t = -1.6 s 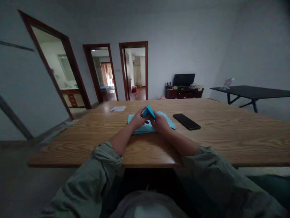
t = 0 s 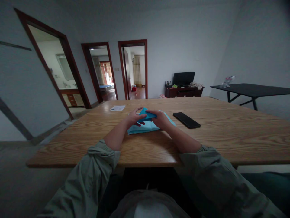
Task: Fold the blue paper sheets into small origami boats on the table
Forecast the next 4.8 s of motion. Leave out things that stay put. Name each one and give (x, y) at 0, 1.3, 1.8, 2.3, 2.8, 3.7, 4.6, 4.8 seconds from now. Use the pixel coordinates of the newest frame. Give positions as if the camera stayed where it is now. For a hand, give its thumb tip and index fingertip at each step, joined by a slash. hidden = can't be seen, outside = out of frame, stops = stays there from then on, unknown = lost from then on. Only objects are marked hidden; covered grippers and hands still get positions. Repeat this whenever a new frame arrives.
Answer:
bright blue origami paper: (146, 115) (147, 111) (146, 113) (144, 113) (146, 110) (145, 109) (147, 109) (148, 109)
left hand: (147, 115)/(143, 108) (147, 114)/(145, 114) (145, 114)/(144, 112) (143, 111)/(141, 110) (142, 111)/(140, 107) (146, 114)/(146, 112) (152, 117)/(148, 105) (153, 117)/(149, 106)
right hand: (152, 119)/(146, 111) (151, 113)/(150, 113) (149, 116)/(149, 113) (149, 117)/(148, 115) (151, 113)/(151, 113) (148, 115)/(149, 115) (146, 121)/(145, 109) (148, 118)/(146, 107)

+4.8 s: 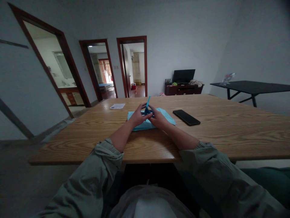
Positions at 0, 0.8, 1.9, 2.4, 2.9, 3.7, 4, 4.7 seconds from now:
bright blue origami paper: (147, 108) (148, 109) (145, 110) (145, 113) (148, 115) (146, 113) (147, 113) (150, 102)
left hand: (152, 115)/(148, 104) (143, 110)/(142, 109) (143, 115)/(142, 112) (140, 118)/(141, 116) (136, 120)/(137, 118) (133, 117)/(135, 114) (136, 115)/(136, 111) (151, 109)/(147, 99)
right hand: (148, 116)/(146, 105) (154, 110)/(154, 112) (154, 114)/(150, 106) (154, 114)/(153, 115) (157, 120)/(157, 120) (158, 116)/(156, 114) (156, 117)/(155, 109) (147, 113)/(147, 106)

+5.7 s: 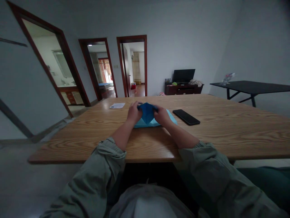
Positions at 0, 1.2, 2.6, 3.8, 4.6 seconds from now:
left hand: (140, 109)/(143, 104) (139, 108)/(140, 104) (146, 116)/(145, 111) (150, 115)/(149, 106) (144, 112)/(148, 105)

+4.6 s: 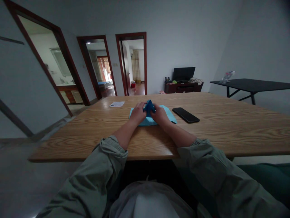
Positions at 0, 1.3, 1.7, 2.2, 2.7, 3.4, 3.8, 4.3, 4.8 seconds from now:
bright blue origami paper: (150, 108) (145, 105) (144, 111) (142, 111) (142, 111) (142, 110) (142, 109) (145, 105) (145, 105)
left hand: (144, 111)/(148, 104) (140, 109)/(137, 102) (143, 116)/(143, 111) (143, 112)/(142, 109) (140, 107)/(141, 108) (139, 105)/(141, 106) (140, 106)/(140, 105) (140, 111)/(139, 104) (139, 109)/(137, 104)
right hand: (151, 110)/(150, 107) (153, 110)/(154, 103) (154, 113)/(153, 111) (154, 111)/(153, 107) (155, 112)/(153, 110) (153, 111)/(154, 111) (155, 113)/(155, 106) (157, 109)/(159, 105) (156, 107)/(160, 107)

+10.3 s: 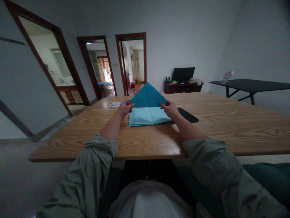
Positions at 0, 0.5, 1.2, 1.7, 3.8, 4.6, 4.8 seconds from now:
bright blue origami paper: (148, 97) (149, 97) (145, 99) (146, 102) (149, 107) (146, 103) (146, 102)
left hand: (136, 104)/(134, 103) (135, 105)/(134, 97) (134, 102)/(133, 101) (136, 106)/(135, 100) (137, 106)/(136, 105) (145, 112)/(144, 110) (143, 109)/(144, 109)
right hand: (160, 103)/(161, 106) (160, 104)/(161, 106) (157, 107)/(159, 106) (159, 107)/(157, 104) (159, 108)/(158, 106) (156, 107)/(160, 100) (152, 108)/(157, 98)

